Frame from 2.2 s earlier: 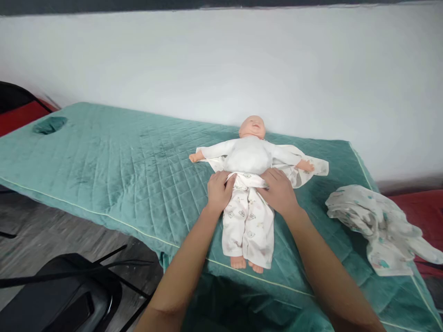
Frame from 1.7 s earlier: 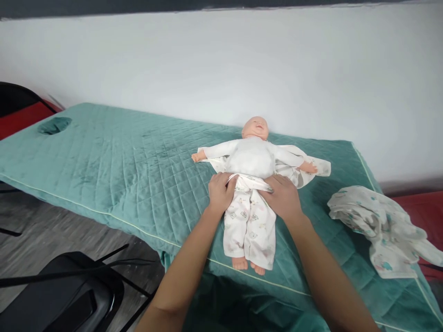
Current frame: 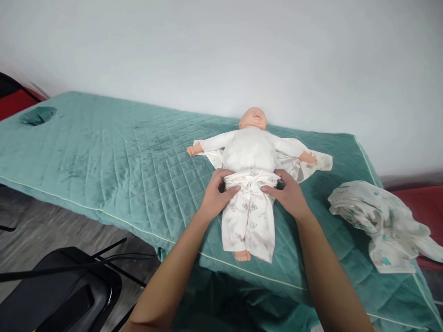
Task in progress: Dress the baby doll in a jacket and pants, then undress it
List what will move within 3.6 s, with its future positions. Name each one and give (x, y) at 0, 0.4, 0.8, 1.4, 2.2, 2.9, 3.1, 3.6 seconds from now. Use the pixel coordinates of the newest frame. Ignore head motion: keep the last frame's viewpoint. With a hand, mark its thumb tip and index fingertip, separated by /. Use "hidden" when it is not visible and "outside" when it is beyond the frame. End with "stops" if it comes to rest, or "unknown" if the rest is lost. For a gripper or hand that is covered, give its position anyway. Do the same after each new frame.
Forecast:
cream floral baby pants: (248, 212) (249, 198) (248, 197) (246, 203) (248, 205) (249, 205) (248, 207) (245, 216)
left hand: (239, 187)/(234, 177) (239, 170)/(237, 163) (237, 171)/(235, 165) (235, 187)/(236, 180) (237, 186)/(234, 184) (236, 188)/(236, 184) (238, 197)/(235, 198) (238, 207)/(233, 198)
right hand: (262, 186)/(270, 180) (262, 179)/(268, 179) (255, 187)/(263, 176) (261, 181)/(266, 182) (256, 187)/(264, 191) (259, 189)/(266, 187) (259, 190)/(265, 186) (253, 217)/(258, 213)

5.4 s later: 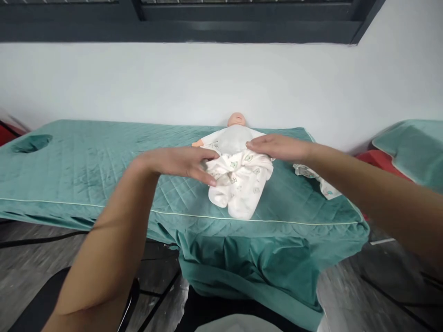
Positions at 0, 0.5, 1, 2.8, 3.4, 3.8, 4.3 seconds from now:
baby doll: (235, 140) (235, 140) hidden (236, 142) (188, 135) (160, 135) (164, 137)
cream floral baby pants: (240, 180) (242, 158) (226, 152) (204, 182) stops
right hand: (242, 144)/(252, 153) (241, 130)/(253, 138) (239, 129)/(245, 132) (238, 123)/(248, 118) (192, 114)/(209, 110) (166, 121)/(173, 116) (222, 137)/(231, 139)

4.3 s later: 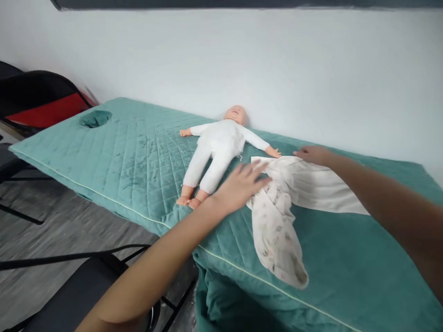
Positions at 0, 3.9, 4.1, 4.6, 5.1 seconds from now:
cream floral baby pants: (276, 228) (335, 236) (238, 238) outside outside
cream floral baby jacket: (315, 184) (333, 220) (240, 231) outside outside
left hand: (251, 187)/(270, 181) (348, 253)/(298, 208) (235, 236)/(212, 219) outside outside
right hand: (292, 154)/(300, 158) (333, 231)/(311, 207) (313, 247)/(300, 221) (318, 250)/(307, 227) (317, 250)/(307, 231)

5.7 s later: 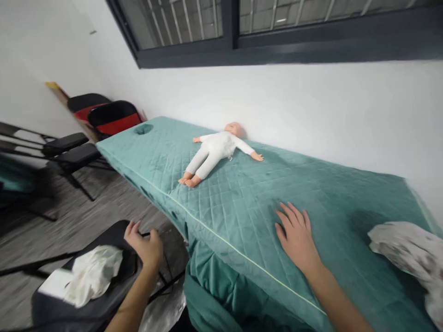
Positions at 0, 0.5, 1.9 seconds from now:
white baby jacket with teal print: (408, 249) (425, 247) (292, 188)
white baby pants with teal print: (424, 261) (439, 254) (303, 182)
left hand: (153, 225)/(143, 219) (280, 206)/(283, 196) (274, 191)/(276, 187)
right hand: (280, 223)/(275, 213) (406, 264)/outside (282, 197)/(283, 194)

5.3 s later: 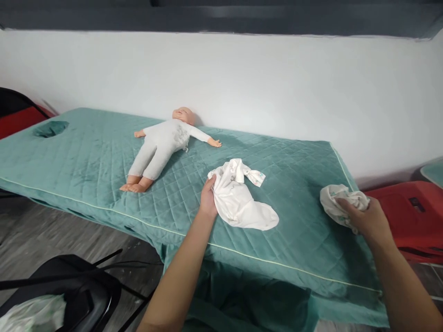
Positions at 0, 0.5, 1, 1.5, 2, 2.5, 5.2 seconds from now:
white baby jacket with teal print: (239, 196) (239, 197) (237, 201) (250, 184) (261, 171) (274, 181) (252, 184)
left hand: (217, 175)/(222, 171) (218, 177)/(219, 173) (225, 189)/(220, 180) (233, 161)/(243, 153) (213, 153)/(217, 148) (214, 152)/(220, 147) (77, 298)/(69, 287)

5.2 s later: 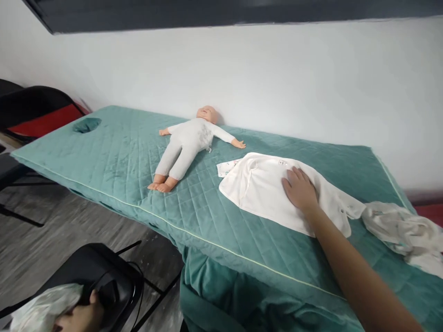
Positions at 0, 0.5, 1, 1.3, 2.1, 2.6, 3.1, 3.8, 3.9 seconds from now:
white baby jacket with teal print: (280, 190) (282, 191) (283, 192) (285, 192) (288, 187) (290, 188) (289, 187) (292, 188) (293, 188)
right hand: (285, 179)/(287, 172) (290, 211)/(290, 195) (332, 213)/(334, 197) (333, 192)/(336, 189) (275, 181)/(273, 170) (252, 171)/(254, 163) (252, 170)/(255, 160) (256, 167)/(251, 158) (257, 166)/(253, 158)

